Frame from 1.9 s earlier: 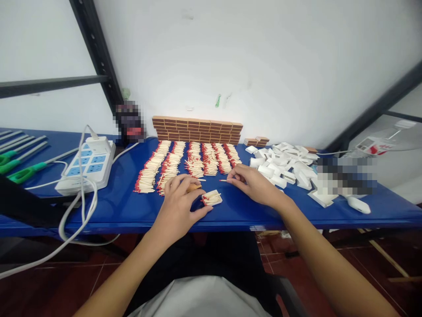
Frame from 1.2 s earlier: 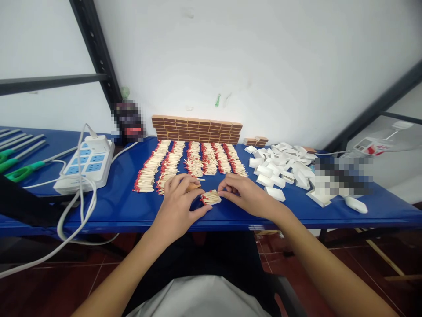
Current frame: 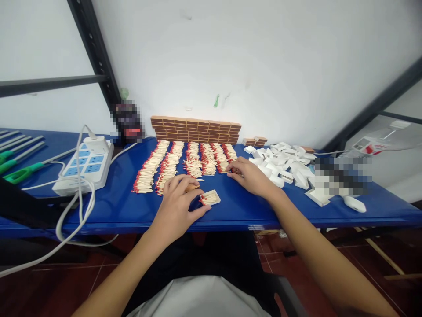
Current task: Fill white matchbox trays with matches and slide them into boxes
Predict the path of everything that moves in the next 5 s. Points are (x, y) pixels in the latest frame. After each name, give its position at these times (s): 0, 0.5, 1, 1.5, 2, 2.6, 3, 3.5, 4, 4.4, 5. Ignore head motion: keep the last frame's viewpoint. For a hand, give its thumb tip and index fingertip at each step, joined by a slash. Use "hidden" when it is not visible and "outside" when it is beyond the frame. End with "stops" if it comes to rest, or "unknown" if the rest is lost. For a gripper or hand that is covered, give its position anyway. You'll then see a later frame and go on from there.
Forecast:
red-tipped match: (230, 172) (224, 176) (207, 195) hidden hidden hidden hidden hidden hidden hidden hidden
red-tipped match: hidden hidden hidden hidden (226, 175) (218, 185) hidden hidden hidden hidden hidden
red-tipped match: hidden hidden hidden hidden hidden hidden hidden (224, 172) (225, 178) (224, 176) (210, 192)
right hand: (229, 174)/(227, 174) (228, 174)/(229, 179) (212, 195)/(211, 199) (232, 173)/(230, 174) (229, 173)/(228, 176) (221, 183)/(222, 186) (221, 178)/(222, 181) (228, 172)/(226, 174) (223, 176)/(225, 178) (227, 174)/(229, 177) (215, 190)/(217, 194)

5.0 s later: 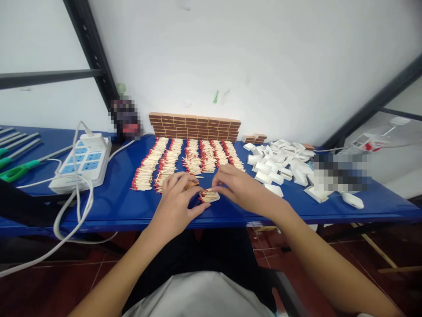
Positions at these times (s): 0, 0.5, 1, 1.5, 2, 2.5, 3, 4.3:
right hand: (214, 187)/(217, 191) (208, 196)/(201, 200) (210, 200)/(202, 207) (218, 197)/(204, 203) (220, 198)/(206, 205) (218, 195)/(205, 200) (219, 195)/(216, 197) (214, 193)/(211, 196)

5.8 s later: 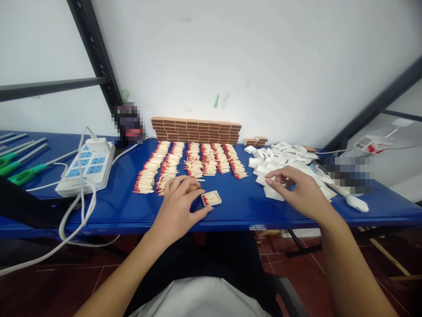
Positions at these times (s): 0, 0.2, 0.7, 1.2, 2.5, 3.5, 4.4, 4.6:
white matchbox tray: (212, 199) (211, 198) (212, 213) (192, 195) (194, 213) (210, 178) hidden hidden
brown matchbox sleeve: (193, 188) (193, 188) (191, 185) (213, 192) (206, 211) (220, 175) (252, 138) (252, 138)
left hand: (209, 205)/(206, 194) (208, 204)/(204, 196) (206, 220)/(206, 208) (190, 203)/(187, 191) (204, 230)/(203, 197) (209, 161)/(224, 166) (223, 187)/(232, 184) (223, 187)/(231, 184)
right hand: (265, 179)/(264, 179) (258, 174)/(258, 177) (192, 190)/(189, 181) (213, 200)/(214, 189) (210, 227)/(201, 204) (213, 193)/(209, 160) (252, 135)/(250, 133) (247, 133)/(253, 131)

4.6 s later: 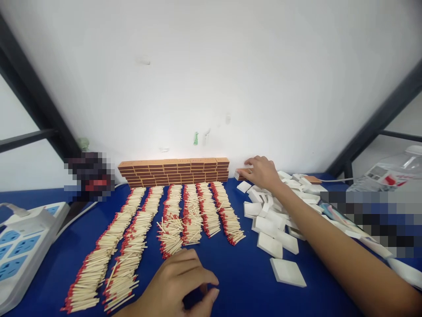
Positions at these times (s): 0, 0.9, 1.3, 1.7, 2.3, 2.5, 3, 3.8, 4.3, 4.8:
white matchbox tray: (244, 187) (244, 187) (241, 185) (223, 190) (208, 283) (214, 304) (195, 293) (193, 292) (193, 277) (190, 263)
small pinch of red-tipped matches: hidden hidden hidden hidden hidden hidden (192, 246) (193, 255) (197, 248) (198, 239)
left hand: (211, 285)/(222, 285) (209, 280)/(217, 289) (206, 277)/(214, 286) (192, 250)/(199, 239) (209, 298)/(209, 275) outside/(210, 295) outside/(182, 290) (189, 315)/(180, 287) (188, 295)/(182, 273) (185, 276)/(180, 259)

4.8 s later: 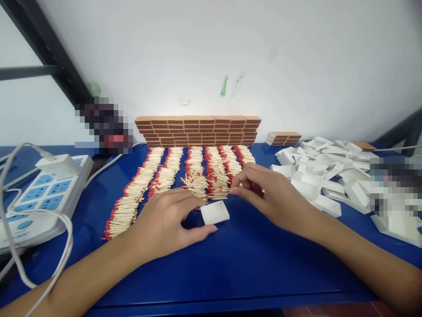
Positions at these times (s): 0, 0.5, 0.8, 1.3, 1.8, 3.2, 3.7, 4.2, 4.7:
white matchbox tray: (215, 213) (214, 215) (217, 229) (214, 221) (212, 221) (211, 225) (212, 224) (213, 224) (209, 218)
small pinch of red-tipped matches: (226, 191) (215, 214) (218, 230) (217, 221) hidden hidden hidden hidden hidden
small pinch of red-tipped matches: hidden hidden hidden (221, 201) (216, 219) hidden hidden hidden hidden
small pinch of red-tipped matches: hidden hidden hidden hidden hidden (222, 200) (219, 203) (218, 203) (216, 218)
left hand: (213, 223)/(206, 208) (214, 225)/(206, 212) (219, 244)/(208, 226) (216, 234)/(207, 218) (216, 234)/(206, 220) (217, 238)/(206, 222) (217, 237)/(207, 222) (216, 236)/(206, 221) (215, 228)/(204, 217)
right hand: (233, 189)/(237, 193) (222, 208)/(225, 210) (227, 198)/(228, 200) (227, 199)/(230, 203) (225, 208)/(226, 211) (229, 198)/(234, 202) (222, 204)/(226, 205) (223, 202)/(223, 203) (223, 209)/(227, 211)

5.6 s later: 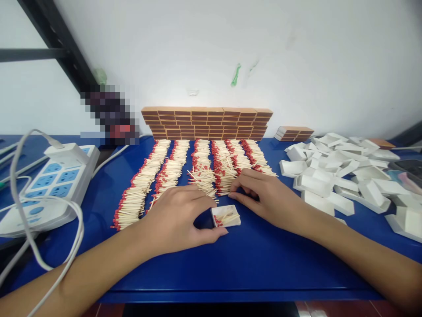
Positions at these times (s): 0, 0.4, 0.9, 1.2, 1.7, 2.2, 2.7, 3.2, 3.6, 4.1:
red-tipped match: hidden hidden hidden hidden hidden hidden (230, 193) (231, 194) (231, 195) (227, 206)
right hand: (233, 193)/(234, 194) (232, 196)/(235, 198) (234, 192)/(238, 195) (233, 194)/(234, 196) (234, 193)/(237, 197) (234, 193)/(235, 195) (236, 191)/(238, 194) (236, 193)/(241, 196) (236, 192)/(241, 197) (235, 199)/(238, 202)

